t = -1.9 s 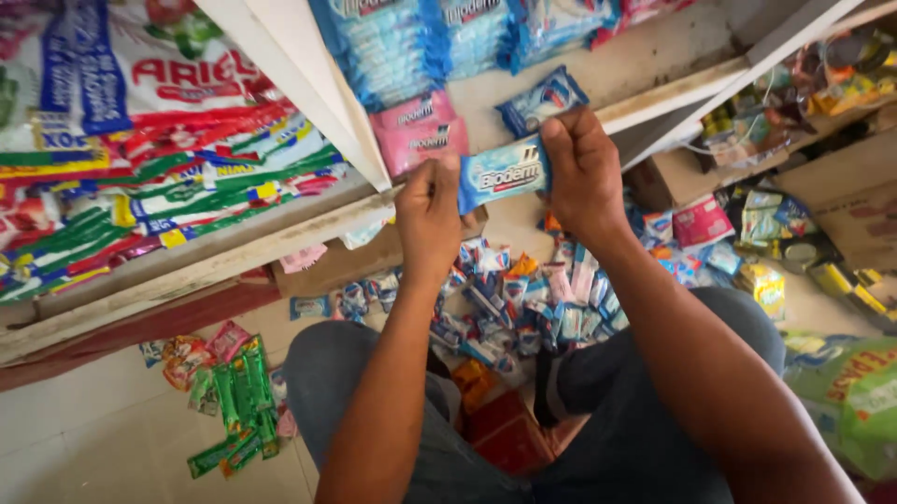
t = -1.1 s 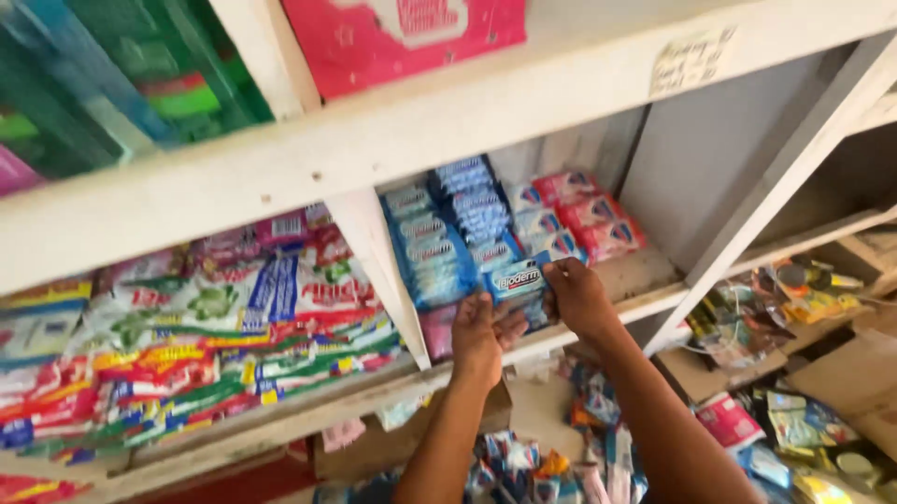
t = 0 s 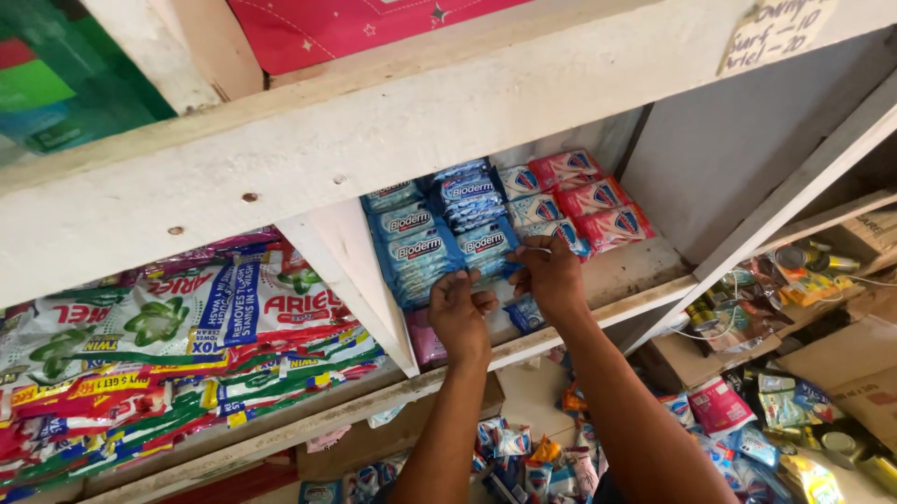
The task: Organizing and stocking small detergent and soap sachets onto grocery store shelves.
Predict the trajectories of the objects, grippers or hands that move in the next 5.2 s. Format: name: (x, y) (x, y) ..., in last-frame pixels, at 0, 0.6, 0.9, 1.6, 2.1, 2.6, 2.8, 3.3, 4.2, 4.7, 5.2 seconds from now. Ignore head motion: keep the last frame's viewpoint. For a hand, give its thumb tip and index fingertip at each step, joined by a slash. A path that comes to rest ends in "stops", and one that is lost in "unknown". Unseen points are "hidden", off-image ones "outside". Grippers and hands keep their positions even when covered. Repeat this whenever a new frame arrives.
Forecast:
light blue Bioderm soap sachet: hidden hidden hidden hidden hidden hidden hidden hidden (503, 398) (533, 367) (561, 346)
left hand: (460, 276)/(461, 276) (460, 277)/(458, 281) (458, 278)/(456, 282) (469, 280)/(469, 268) (501, 301)/(500, 284) (577, 381)/(573, 372) (552, 395)/(550, 395) (545, 407)/(543, 407) (491, 394)/(495, 406) (508, 360)/(516, 370) (522, 324)/(520, 341)
right hand: (524, 247)/(525, 244) (527, 247)/(528, 245) (528, 248)/(524, 242) (515, 252)/(517, 248) (528, 270)/(526, 265) (615, 369)/(614, 380) (611, 394)/(603, 385) (538, 331)/(540, 326) (516, 422)/(517, 417) (562, 368)/(550, 352) (581, 298)/(591, 318)

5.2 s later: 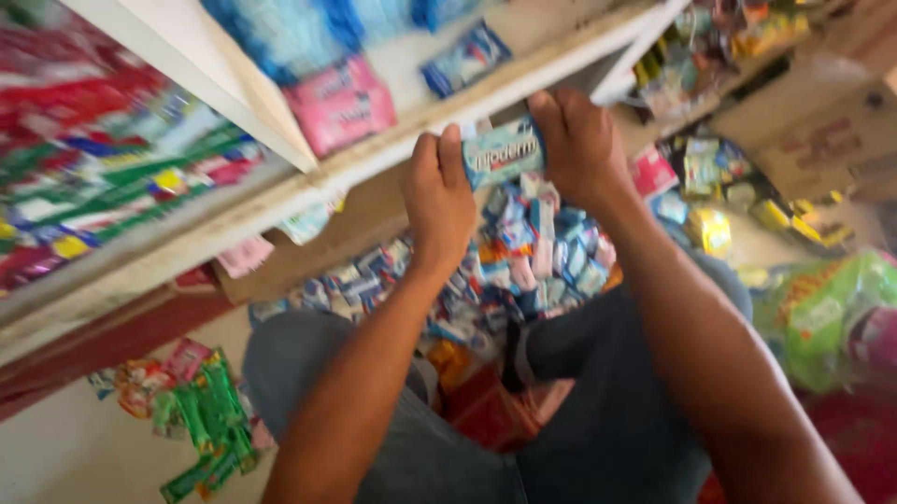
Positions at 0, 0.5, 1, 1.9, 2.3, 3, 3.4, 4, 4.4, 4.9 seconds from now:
light blue Bioderm soap sachet: (502, 154) (466, 111) (432, 1) outside outside outside stops
left hand: (453, 130)/(452, 156) (405, 85)/(410, 130) (381, 60)/(371, 42) (412, 75)/(384, 25) (409, 73)/(377, 19) (418, 75)/(395, 26) (493, 140)/(490, 139) (475, 229)/(473, 232) (466, 230)/(463, 234) (464, 224)/(466, 232)
right hand: (531, 92)/(541, 121) (513, 56)/(524, 93) outside/(484, 7) outside outside (452, 19)/outside (510, 137)/(509, 141) (503, 178)/(501, 172) (464, 170)/(463, 149) (506, 210)/(509, 204)

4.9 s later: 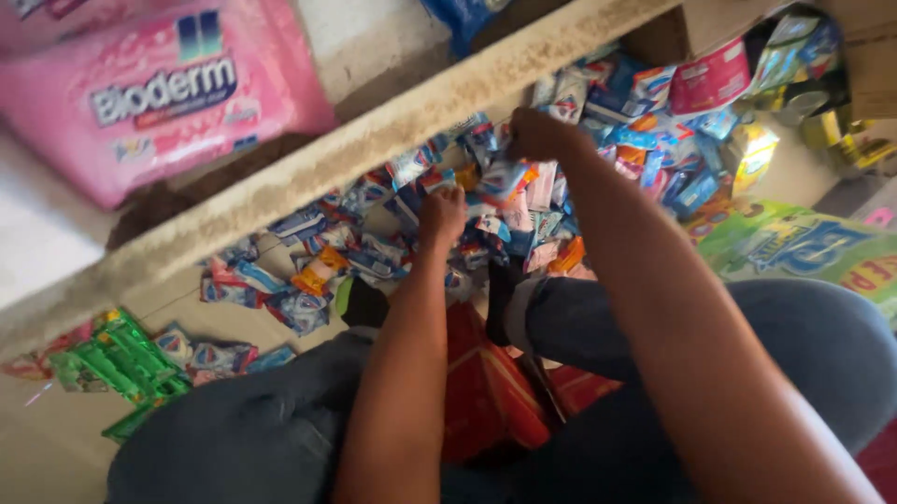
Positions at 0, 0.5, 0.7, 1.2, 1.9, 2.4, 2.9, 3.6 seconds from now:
dark blue Bioderm soap sachet: hidden (467, 187) (491, 196) (548, 213) (453, 279) hidden hidden hidden
left hand: (461, 182)/(462, 190) (449, 189)/(454, 192) (465, 178)/(474, 184) (493, 167)/(505, 179) (243, 267)/(348, 209) unknown
right hand: (514, 158)/(519, 149) (486, 172)/(488, 163) (506, 152)/(509, 161) (572, 181)/(581, 189) (547, 198)/(551, 208) unknown

